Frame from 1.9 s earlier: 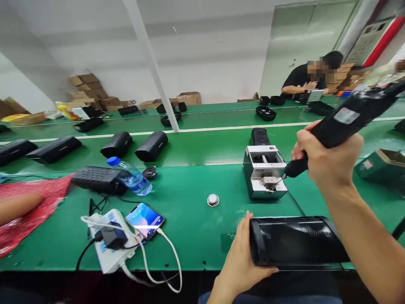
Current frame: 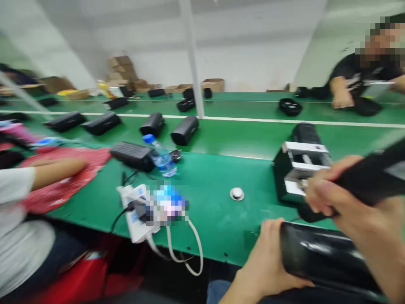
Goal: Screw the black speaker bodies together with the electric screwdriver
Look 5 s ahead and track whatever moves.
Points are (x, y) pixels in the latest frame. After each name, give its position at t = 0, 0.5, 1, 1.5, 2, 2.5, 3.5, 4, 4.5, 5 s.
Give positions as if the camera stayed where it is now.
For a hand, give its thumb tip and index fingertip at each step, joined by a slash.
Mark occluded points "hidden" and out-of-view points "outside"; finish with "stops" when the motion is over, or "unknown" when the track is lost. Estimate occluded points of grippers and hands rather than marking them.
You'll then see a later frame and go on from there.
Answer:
black speaker body: (327, 257) (332, 260) (329, 260) (332, 263) (327, 264) (328, 264) (335, 264) (334, 262) (331, 263) (328, 263)

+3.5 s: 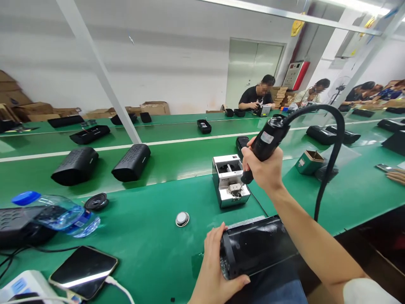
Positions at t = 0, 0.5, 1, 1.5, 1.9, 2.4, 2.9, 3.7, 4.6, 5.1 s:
black electric screwdriver: (265, 145) (283, 148) (335, 153) (326, 155) (315, 137) (297, 139) (268, 145) (271, 145) (263, 141) (299, 139)
left hand: (244, 276)/(223, 225) (243, 274)/(223, 226) (244, 278)/(223, 227) (244, 277)/(225, 230) (238, 262)/(226, 229) (244, 259)/(232, 225) (251, 287)/(227, 229) (246, 280)/(225, 229) (246, 276)/(226, 228) (245, 275)/(226, 229)
right hand: (241, 147)/(249, 147) (254, 152)/(263, 151) (292, 159)/(302, 155) (292, 158)/(301, 155) (290, 124)/(308, 126) (267, 139)/(281, 137) (242, 148)/(252, 147) (243, 150)/(252, 148) (241, 144)/(248, 145) (264, 149)/(273, 146)

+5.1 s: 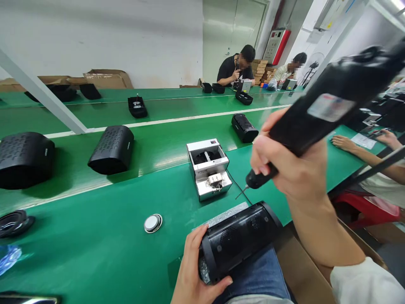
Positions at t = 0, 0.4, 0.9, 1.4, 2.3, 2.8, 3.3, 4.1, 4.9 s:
black speaker body: (239, 241) (237, 241) (248, 236) (244, 230) (242, 240) stops
black electric screwdriver: (310, 120) (353, 144) (302, 171) (280, 183) (260, 126) (261, 123) (248, 120) (377, 120) (252, 124)
left hand: (229, 273)/(206, 228) (227, 273)/(206, 228) (233, 281)/(210, 227) (239, 284)/(211, 224) (231, 277)/(206, 227) (232, 276)/(207, 226) (231, 273)/(206, 227) stops
right hand: (251, 137)/(265, 132) (295, 148)/(312, 139) unknown

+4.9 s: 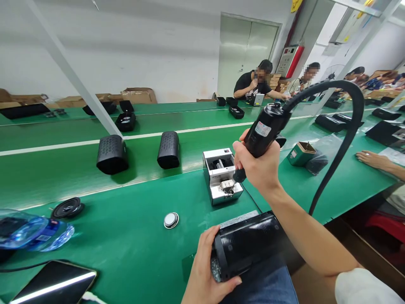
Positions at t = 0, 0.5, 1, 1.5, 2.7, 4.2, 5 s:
black electric screwdriver: (261, 137) (344, 137) (364, 151) (310, 173) (266, 136) hidden (261, 271)
left hand: (239, 275)/(218, 228) (236, 271)/(217, 228) (235, 270)/(215, 228) (243, 289)/(220, 228) (240, 278)/(218, 228) (242, 278)/(217, 224) unknown
right hand: (231, 143)/(242, 143) (288, 145)/(304, 142) (305, 156)/(318, 152) (283, 175)/(294, 171) (238, 139)/(246, 139) unknown

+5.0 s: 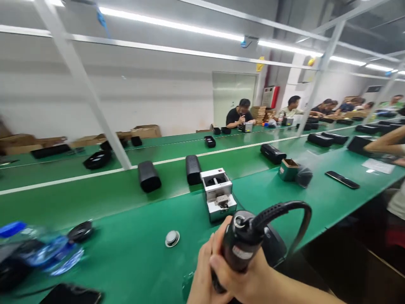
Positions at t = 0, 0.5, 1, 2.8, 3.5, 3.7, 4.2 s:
black speaker body: (244, 255) (246, 254) (247, 254) (231, 259) (245, 255) stops
black electric screwdriver: (237, 247) (245, 161) (235, 158) hidden (236, 159) (236, 158) (229, 159)
right hand: (196, 271)/(212, 252) (223, 162)/(234, 164) (217, 162)/(225, 160) unknown

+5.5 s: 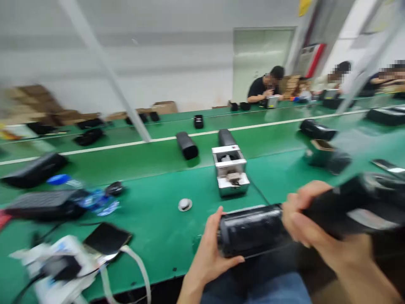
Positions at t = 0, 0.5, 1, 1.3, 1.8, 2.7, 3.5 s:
black electric screwdriver: hidden hidden hidden (263, 130) (239, 134) (252, 131) outside
left hand: (244, 257)/(222, 208) (251, 280)/(225, 207) (240, 257)/(224, 208) (238, 256)/(224, 208) (238, 251)/(223, 208) (240, 250)/(223, 208) (234, 242)/(218, 205)

